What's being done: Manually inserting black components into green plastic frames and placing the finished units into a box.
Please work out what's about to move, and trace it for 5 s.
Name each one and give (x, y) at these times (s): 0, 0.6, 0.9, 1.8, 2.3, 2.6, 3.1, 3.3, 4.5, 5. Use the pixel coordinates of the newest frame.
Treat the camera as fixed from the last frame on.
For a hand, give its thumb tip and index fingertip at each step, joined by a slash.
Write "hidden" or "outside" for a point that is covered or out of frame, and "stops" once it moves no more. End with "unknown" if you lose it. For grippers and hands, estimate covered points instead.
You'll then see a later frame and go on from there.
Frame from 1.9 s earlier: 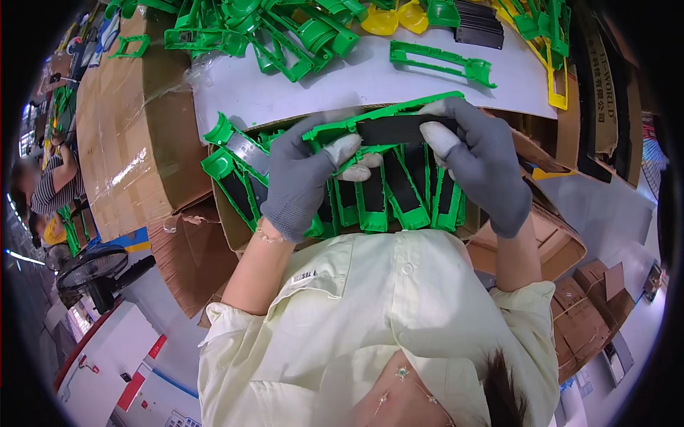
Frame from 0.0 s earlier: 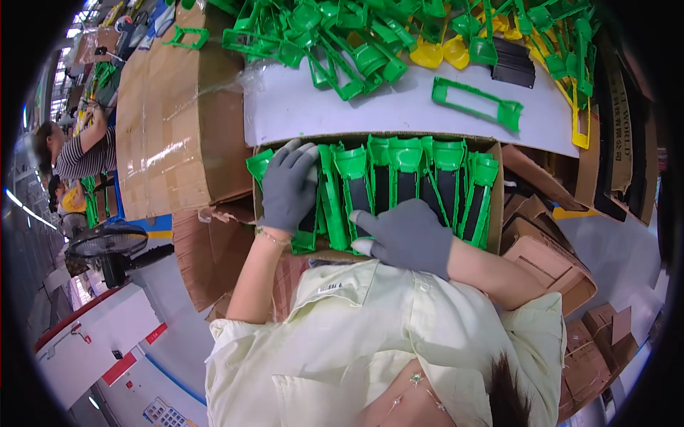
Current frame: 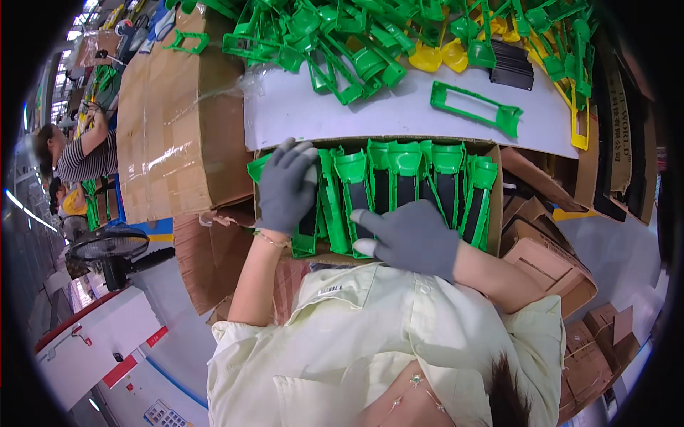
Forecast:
green plastic frame: (307, 207) (331, 200) (331, 200) (331, 200) hidden hidden hidden hidden hidden hidden
black rectangular strip: (307, 219) (323, 207) (323, 207) (323, 207) hidden hidden hidden hidden hidden hidden
green plastic frame: (477, 108) (477, 108) (462, 105) (365, 108) (419, 149) (431, 166) (423, 172) (416, 196) (307, 199) (307, 199)
black rectangular strip: hidden hidden (502, 76) (537, 109) (453, 166) (447, 166) (433, 175) (424, 199) (307, 205) (307, 205)
green plastic frame: (187, 42) (187, 42) (187, 42) (187, 42) (187, 42) (187, 42) (187, 42) (187, 42) (192, 38) (195, 58)
left hand: (311, 163)/(315, 143) (475, 110)/(483, 95) (503, 124)/(513, 118) (349, 114)/(359, 91) (380, 151)/(389, 136) (397, 167)/(406, 149) (403, 178)/(407, 160) (402, 195)/(406, 177) (198, 35)/(176, 39) (165, 63)/(172, 59)
right hand: (369, 244)/(367, 211) (540, 103)/(539, 87) (518, 93)/(513, 71) (536, 105)/(545, 95) (478, 164)/(471, 149) (467, 166)/(466, 158) (469, 165)/(494, 143) (457, 197)/(459, 182) (467, 167)/(472, 138) (525, 107)/(530, 94)

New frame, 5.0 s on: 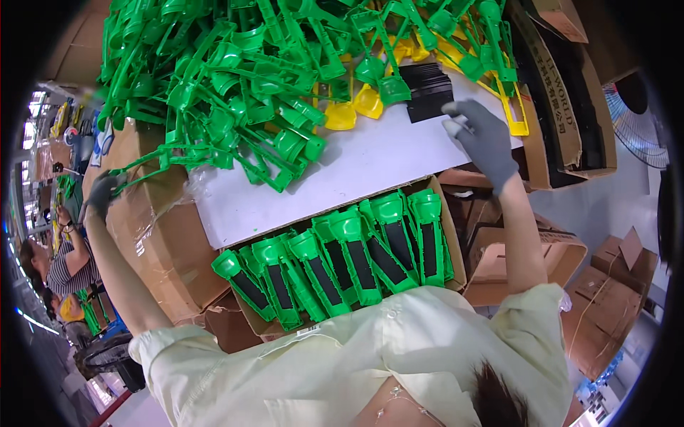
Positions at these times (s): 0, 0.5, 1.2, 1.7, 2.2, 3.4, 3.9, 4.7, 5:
green plastic frame: (141, 169) (254, 197) (364, 221) (366, 239) (228, 303) (237, 293) stops
black rectangular strip: hidden (431, 112) (380, 212) (377, 235) (237, 298) stops
green plastic frame: (198, 156) (198, 156) (198, 156) (198, 156) hidden (181, 160) (190, 204) (357, 221) (360, 234)
black rectangular strip: hidden hidden hidden hidden hidden (431, 113) (426, 127) (375, 214) (368, 236)
left hand: (116, 177)/(121, 171) (214, 222)/(218, 203) (336, 226)/(341, 210) (348, 246)/(349, 227) (212, 292)/(211, 277) (190, 180)/(189, 178) (186, 229)/(178, 210) (342, 230)/(344, 217) (339, 248)/(340, 227)
right hand: (451, 122)/(453, 106) (446, 115)/(451, 108) (394, 209)/(400, 193) (402, 219)/(407, 205) (393, 243)/(384, 199) (447, 114)/(445, 99) (429, 133)/(426, 117) (390, 210)/(390, 191) (398, 218)/(399, 193)

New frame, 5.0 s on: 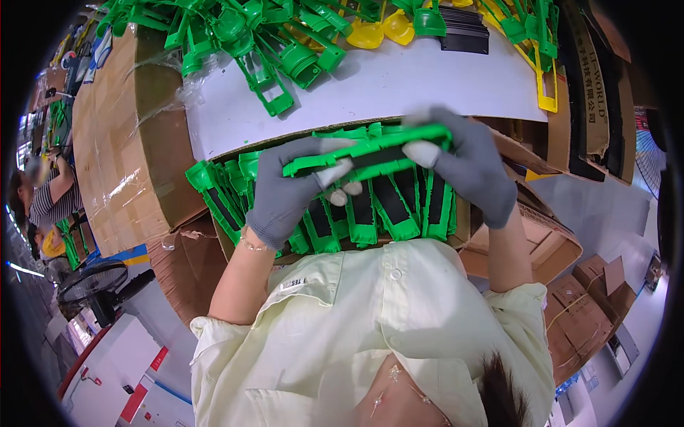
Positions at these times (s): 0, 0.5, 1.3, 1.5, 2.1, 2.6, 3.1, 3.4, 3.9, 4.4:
green plastic frame: (369, 155) (319, 174) (248, 188) stops
black rectangular strip: (379, 157) (329, 175) (251, 196) (251, 196) (251, 196) (251, 196) (251, 196) (251, 196) (251, 196) hidden
green plastic frame: hidden hidden hidden (191, 39) (243, 104) (351, 135) (365, 139) (365, 140) (354, 188) (227, 200)
black rectangular strip: hidden hidden hidden (461, 42) (467, 63) (383, 129) (389, 140) (387, 136) (362, 189) (232, 203)
left hand: (344, 164)/(348, 142) (298, 180)/(299, 161) (233, 59)/(210, 47) (236, 42)/(204, 27) (197, 134)/(206, 108) (321, 145)/(331, 128) (345, 153)/(347, 136) (347, 151)/(347, 135) (336, 192)/(337, 176) (212, 185)/(207, 162)
right hand: (416, 145)/(421, 120) (371, 165)/(378, 154) (478, 60)/(478, 46) (472, 54)/(470, 38) (463, 73)/(465, 55) (410, 119)/(404, 103) (406, 133)/(408, 126) (418, 128)/(436, 111) (399, 183)/(401, 166) (416, 166)/(416, 122)

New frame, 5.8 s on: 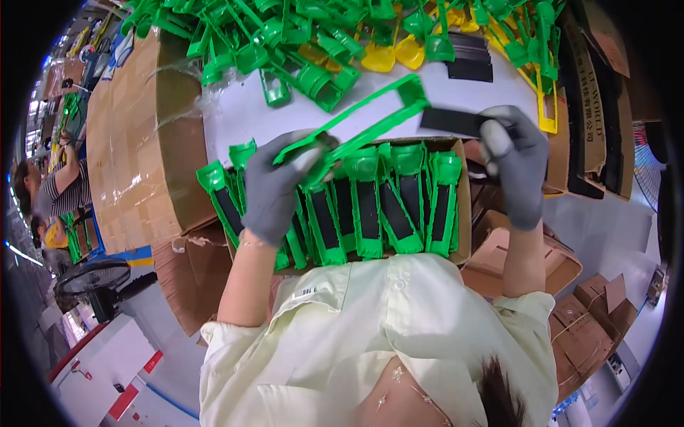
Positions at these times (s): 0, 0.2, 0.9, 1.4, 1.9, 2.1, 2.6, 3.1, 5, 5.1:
green plastic frame: (353, 126) (380, 157) (386, 159) (380, 170) (353, 222) (300, 228) (306, 189) stops
black rectangular strip: (457, 123) (408, 156) (403, 161) (399, 170) (361, 226) (307, 227) (300, 201) stops
green plastic frame: hidden hidden hidden hidden hidden hidden hidden (208, 47) (381, 168) (385, 180)
black rectangular strip: hidden hidden hidden hidden hidden hidden hidden (468, 72) (411, 168) (397, 181)
left hand: (308, 153)/(315, 134) (343, 165)/(353, 148) (352, 170)/(359, 147) (370, 182)/(372, 161) (340, 223)/(341, 209) (275, 224)/(274, 207) (234, 77)/(219, 74) (196, 64)/(193, 60) (369, 177)/(372, 159) (369, 192)/(369, 171)
right hand: (479, 118)/(476, 115) (430, 149)/(430, 146) (427, 153)/(430, 152) (416, 171)/(432, 162) (393, 223)/(400, 211) (384, 250)/(383, 217) (452, 152)/(452, 135) (479, 81)/(482, 66) (423, 167)/(424, 146) (441, 166)/(457, 138)

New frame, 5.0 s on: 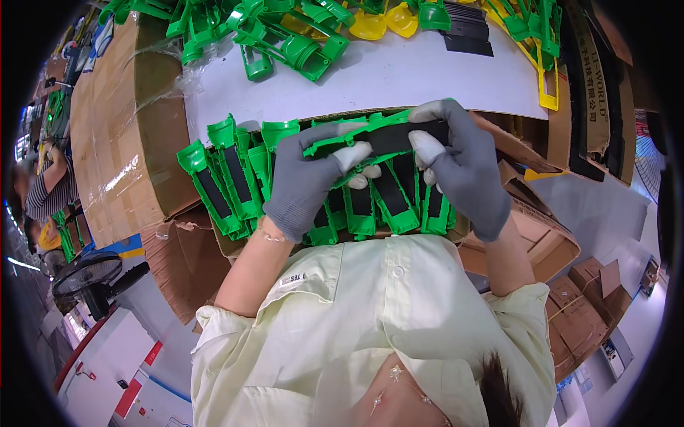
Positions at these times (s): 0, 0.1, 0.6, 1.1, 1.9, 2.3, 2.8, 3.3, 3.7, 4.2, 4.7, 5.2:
green plastic frame: (374, 137) (378, 149) (388, 196) (377, 191) (358, 182) stops
black rectangular strip: (406, 137) (392, 151) (394, 206) (379, 200) (357, 190) stops
green plastic frame: hidden hidden hidden hidden (198, 69) (359, 104) (400, 134) (422, 162) (438, 174) (429, 174) stops
black rectangular strip: hidden hidden hidden hidden (470, 48) (420, 104) (418, 135) (430, 171) (442, 181) (432, 181) stops
green plastic frame: hidden hidden hidden hidden (305, 78) (305, 78) (305, 78) (305, 78) (305, 78) (313, 79) (299, 76) (371, 132)
black rectangular strip: hidden hidden hidden hidden hidden hidden hidden hidden hidden (471, 44) (474, 50) (399, 129)
left hand: (361, 147)/(364, 128) (361, 163)/(361, 141) (377, 193)/(370, 166) (393, 126)/(391, 90) (178, 97)/(175, 77) (313, 122)/(321, 103) (356, 134)/(366, 122) (382, 163)/(388, 145) (416, 166)/(412, 131) (332, 81)/(310, 50) (261, 82)/(255, 76) (325, 134)/(338, 113)
right hand: (420, 136)/(420, 115) (439, 136)/(456, 107) (420, 219)/(431, 218) (424, 216)/(438, 177) (487, 63)/(485, 47) (455, 101)/(448, 95) (438, 131)/(439, 125) (448, 156)/(470, 135) (456, 208)/(467, 187) (488, 51)/(492, 33) (484, 61)/(489, 57) (426, 126)/(420, 115)

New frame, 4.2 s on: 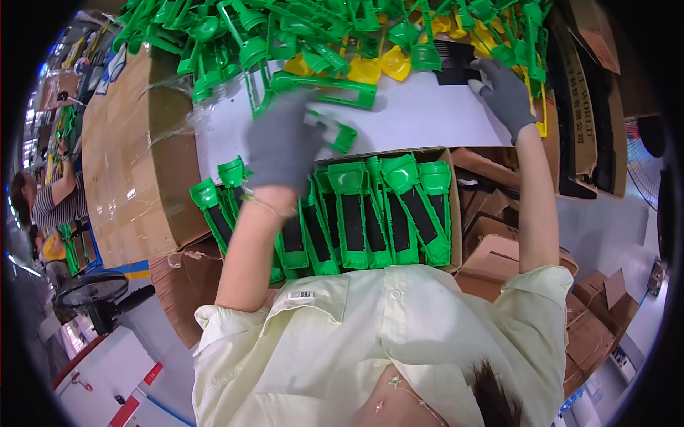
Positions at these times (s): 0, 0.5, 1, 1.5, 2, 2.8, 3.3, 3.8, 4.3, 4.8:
green plastic frame: (310, 126) (297, 122) (361, 179) (374, 180) (383, 187) (385, 203) (376, 204) (388, 248) (354, 220) (352, 218)
black rectangular strip: (457, 77) (460, 84) (385, 176) (391, 183) (400, 193) (399, 203) (404, 204) (379, 217) (357, 229) (356, 225)
green plastic frame: (324, 91) (324, 91) (324, 91) (324, 91) (324, 91) (324, 91) (324, 91) (324, 91) (324, 91) (325, 119)
left hand: (326, 128)/(306, 98) (263, 129)/(257, 123) (320, 182)/(332, 161) (347, 188)/(352, 167) (369, 199)/(371, 176) (377, 215)/(380, 190) (374, 211)/(379, 195) (376, 244)/(378, 225) (332, 195)/(328, 147) (289, 129)/(286, 116)
right hand: (473, 83)/(476, 64) (468, 94)/(474, 90) (410, 170)/(405, 159) (416, 178)/(419, 168) (422, 189)/(428, 179) (426, 197)/(430, 193) (426, 204)/(434, 190) (420, 257)/(429, 245) (453, 165)/(459, 152) (442, 86)/(433, 69)

